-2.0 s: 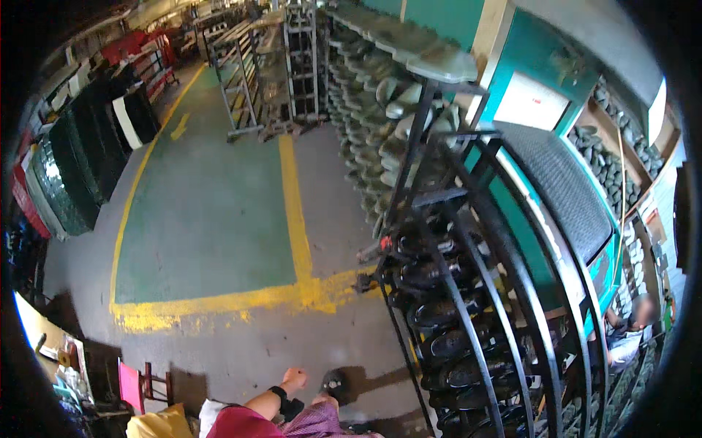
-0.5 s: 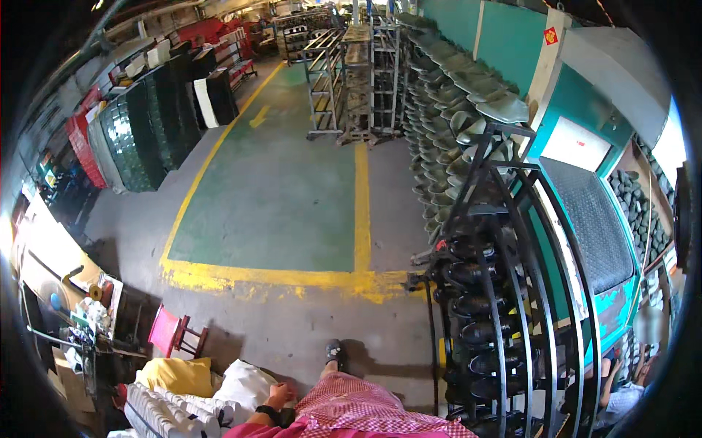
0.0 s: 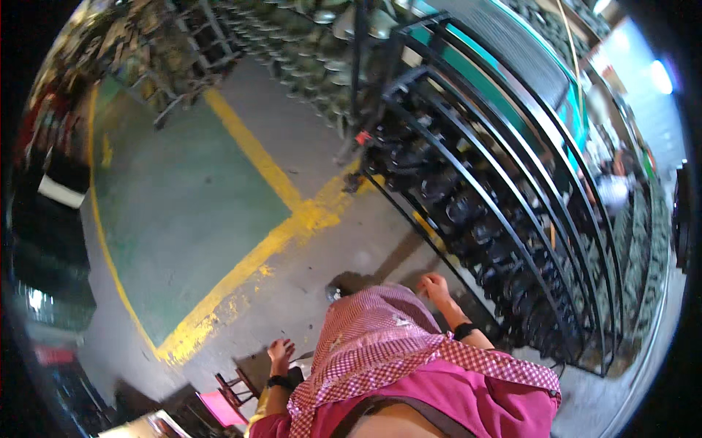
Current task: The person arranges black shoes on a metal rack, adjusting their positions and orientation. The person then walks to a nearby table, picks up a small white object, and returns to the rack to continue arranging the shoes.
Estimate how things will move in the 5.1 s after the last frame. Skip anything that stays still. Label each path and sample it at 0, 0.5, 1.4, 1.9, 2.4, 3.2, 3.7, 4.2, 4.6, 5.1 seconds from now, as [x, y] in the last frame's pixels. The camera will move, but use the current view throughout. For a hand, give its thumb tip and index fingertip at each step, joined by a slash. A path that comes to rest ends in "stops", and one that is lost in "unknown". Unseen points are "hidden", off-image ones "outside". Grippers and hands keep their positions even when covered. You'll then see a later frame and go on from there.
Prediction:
left hand: [281, 338]/[282, 338] [312, 243]/[314, 245] [400, 164]/[393, 152] [416, 170]/[408, 148] [416, 178]/[410, 152] [418, 172]/[415, 150] [420, 172]/[417, 152] [416, 169]/[412, 150] [403, 145]/[399, 127] [397, 147]/[398, 132]
right hand: [423, 278]/[420, 281] [440, 249]/[438, 251] [440, 166]/[445, 163] [441, 160]/[440, 163] [433, 164]/[434, 169] [426, 149]/[436, 137] [434, 147]/[436, 139] [442, 135]/[448, 130] [426, 142]/[439, 134] [430, 142]/[439, 128]

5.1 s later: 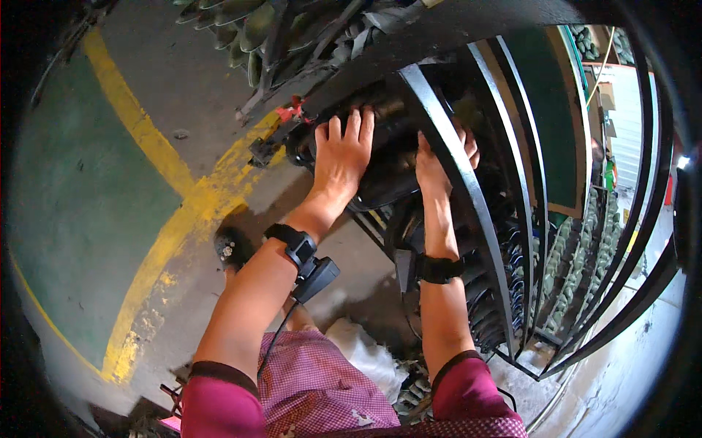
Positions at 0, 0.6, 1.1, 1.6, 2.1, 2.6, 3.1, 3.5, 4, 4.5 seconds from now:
left hand: [359, 139]/[367, 110] [363, 141]/[371, 109] [361, 142]/[369, 114] [363, 145]/[370, 116] [306, 212]/[295, 174] [174, 339]/[174, 340] [140, 241]/[143, 234] [158, 257]/[159, 253] [204, 300]/[202, 288] [246, 280]/[246, 271]
right hand: [422, 136]/[451, 120] [414, 111]/[421, 89] [404, 110]/[406, 104] [395, 130]/[401, 137] [356, 314]/[361, 322] [359, 345]/[357, 348] [340, 380]/[365, 359] [319, 397]/[330, 389] [229, 416]/[226, 413] [229, 421]/[227, 414]

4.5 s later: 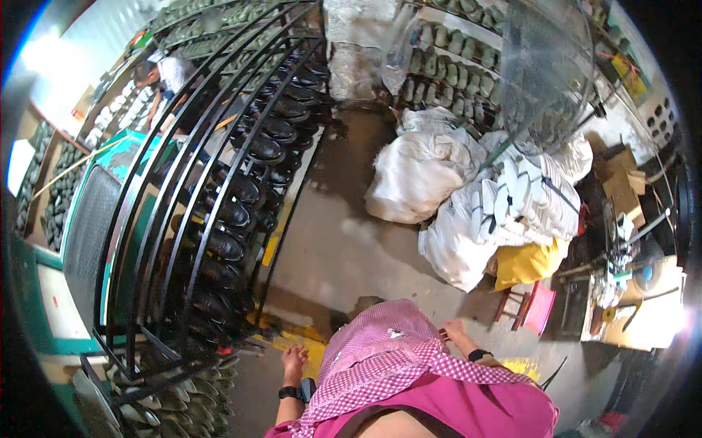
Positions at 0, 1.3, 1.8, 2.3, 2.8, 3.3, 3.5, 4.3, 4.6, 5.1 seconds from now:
left hand: [294, 347]/[296, 345] [404, 301]/[405, 299] [438, 285]/[435, 288] [524, 281]/[521, 282] [540, 353]/[536, 352] [520, 334]/[513, 334] [527, 336]/[522, 336] [552, 340]/[547, 342] [562, 330]/[558, 332] [560, 336]/[557, 336]
right hand: [444, 321]/[441, 321] [433, 419]/[430, 416] [458, 405]/[456, 402] [479, 412]/[476, 410] [509, 425]/[506, 424] [545, 393]/[541, 393] [563, 379]/[560, 379] [585, 313]/[588, 312] stops

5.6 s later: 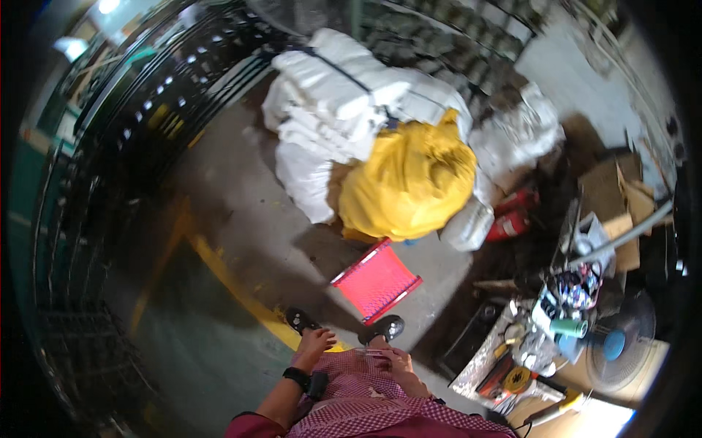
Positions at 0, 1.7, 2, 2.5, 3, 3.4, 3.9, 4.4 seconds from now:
small white thread snips: [373, 353] hidden hidden [197, 153] [189, 95] [188, 78] [198, 73] [201, 70]
left hand: [328, 332]/[330, 331] [119, 116]/[130, 113] [89, 103]/[91, 99] [74, 73]/[79, 69] [133, 81]/[140, 75] [159, 163]/[162, 165] [157, 136]/[161, 138] [175, 139]/[178, 140]
right hand: [386, 351]/[383, 350] [191, 174]/[193, 178] [177, 172]/[180, 176] [207, 148]/[207, 152] [195, 97]/[197, 101] [194, 79]/[195, 81] [203, 75]/[204, 78] [205, 71]/[207, 73]

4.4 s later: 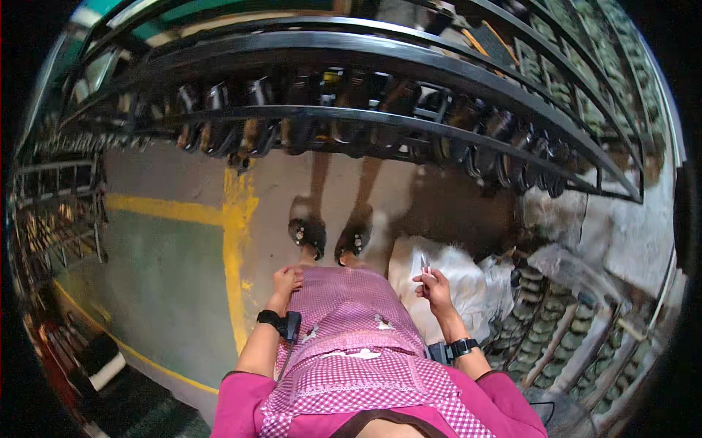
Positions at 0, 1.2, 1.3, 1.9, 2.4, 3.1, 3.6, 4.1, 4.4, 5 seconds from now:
small white thread snips: [424, 267] [377, 160] [376, 154] hidden hidden hidden hidden [349, 98] [343, 135] [330, 160]
left hand: [295, 269]/[298, 266] [264, 183]/[271, 173] [270, 173]/[278, 162] [346, 84]/[342, 84] [338, 80]/[340, 84] [344, 80]/[349, 84] [350, 93]/[352, 96] [344, 100]/[346, 102] [299, 171]/[300, 174] [287, 203]/[292, 209]
right hand: [425, 275]/[424, 272] [378, 170]/[372, 176] [378, 162]/[372, 169] [368, 127]/[366, 132] [356, 90]/[350, 106] [360, 86]/[357, 97] [358, 92]/[354, 104] [362, 97]/[355, 101] [348, 127]/[346, 134] [329, 158]/[331, 166]

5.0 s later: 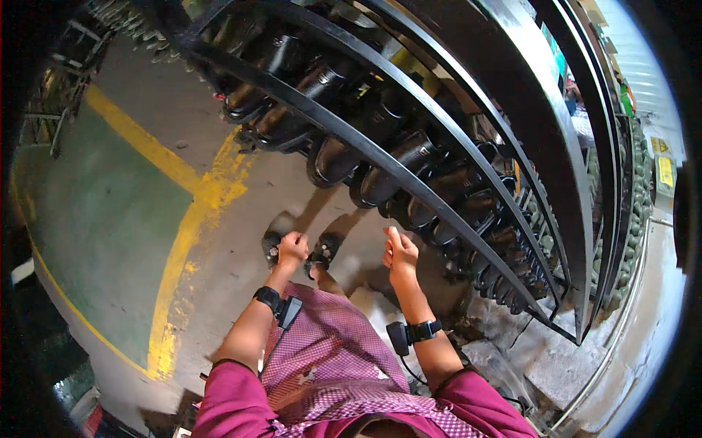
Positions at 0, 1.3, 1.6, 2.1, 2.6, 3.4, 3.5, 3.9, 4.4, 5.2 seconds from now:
small white thread snips: [389, 230] [353, 266] [345, 271] [334, 259] [286, 144] [259, 57] [258, 57] [266, 47] [233, 194] [335, 209]
left hand: [305, 235]/[306, 242] [250, 254]/[252, 256] [240, 243]/[243, 244] [228, 193]/[232, 195] [245, 230]/[247, 232] [195, 232]/[198, 235] [200, 232]/[203, 234] [201, 227]/[203, 230] [196, 223]/[197, 225] [259, 257]/[261, 258]
right hand: [392, 229]/[387, 235] [355, 261]/[349, 267] [349, 270]/[344, 275] [338, 254]/[330, 258] [288, 155]/[296, 146] [276, 45]/[267, 54] [272, 45]/[265, 53] [279, 42]/[268, 48] [234, 187]/[233, 192] [332, 207]/[331, 207]

